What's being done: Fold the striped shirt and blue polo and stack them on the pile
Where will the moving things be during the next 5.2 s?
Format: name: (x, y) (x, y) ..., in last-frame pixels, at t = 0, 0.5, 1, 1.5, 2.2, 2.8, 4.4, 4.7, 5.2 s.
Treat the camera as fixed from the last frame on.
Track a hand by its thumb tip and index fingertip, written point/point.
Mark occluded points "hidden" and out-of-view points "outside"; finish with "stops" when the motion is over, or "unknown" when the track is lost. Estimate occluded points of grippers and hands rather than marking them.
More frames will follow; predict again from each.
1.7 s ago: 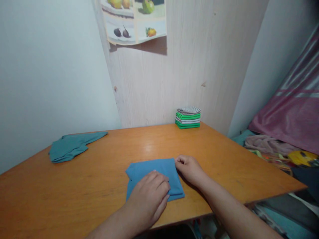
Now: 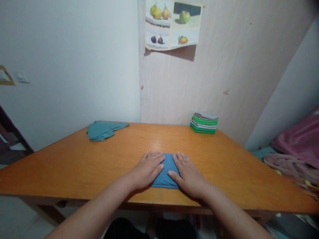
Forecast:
blue polo shirt: (166, 170) (164, 170) (164, 170) (165, 170) (171, 169) (173, 170) (172, 184) (170, 184) (180, 167)
left hand: (163, 167)/(166, 159) (154, 184)/(159, 178) (156, 179)/(152, 182) (159, 171)/(162, 168) (171, 171)/(170, 159) (171, 172)/(170, 159) (182, 228)/(186, 185) (181, 217)/(187, 187) (183, 158)/(185, 153)
right hand: (169, 174)/(173, 157) (171, 173)/(174, 157) (170, 175)/(174, 157) (168, 179)/(174, 158) (168, 179)/(175, 158) (170, 179)/(179, 159) (200, 206)/(190, 218) (195, 204)/(188, 214) unknown

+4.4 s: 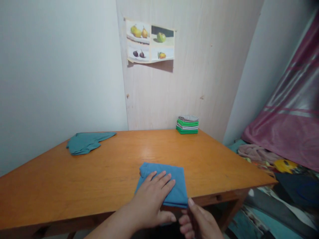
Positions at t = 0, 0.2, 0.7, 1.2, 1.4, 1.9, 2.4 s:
blue polo shirt: (163, 185) (162, 185) (168, 166) (167, 164) (172, 165) (190, 167) (186, 170)
left hand: (175, 223)/(176, 183) (174, 213)/(177, 185) (169, 157)/(171, 153) (154, 151)/(163, 152) (162, 157)/(166, 155) (192, 185)/(188, 171) (169, 158)/(169, 159)

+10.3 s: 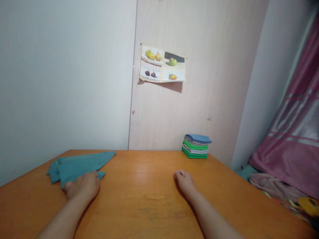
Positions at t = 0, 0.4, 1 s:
teal green garment: (79, 167) (98, 171) (136, 197)
left hand: (97, 179)/(96, 182) (125, 186)/(122, 190) (130, 175)/(128, 179)

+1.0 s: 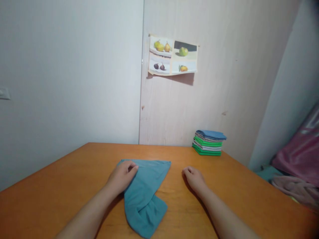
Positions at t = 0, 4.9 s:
teal green garment: (145, 189) (101, 167)
right hand: (185, 170)/(185, 176) (209, 138)/(209, 135)

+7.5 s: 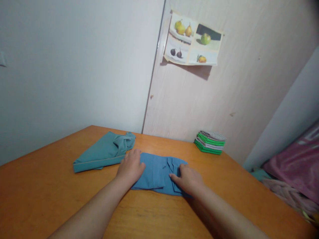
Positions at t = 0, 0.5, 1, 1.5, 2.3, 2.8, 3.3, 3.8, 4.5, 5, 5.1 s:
blue polo shirt: (159, 173) (164, 172) (172, 175) (175, 177) (172, 175) (173, 176) (176, 175) (178, 176) (186, 203) (186, 220) (187, 219)
left hand: (144, 163)/(144, 155) (166, 187)/(164, 173) (135, 151)/(136, 150) (119, 155)/(119, 152) (139, 159)/(142, 154) (140, 159)/(138, 157) (139, 162)/(146, 153) (141, 161)/(144, 161) (115, 225)/(119, 228) outside outside

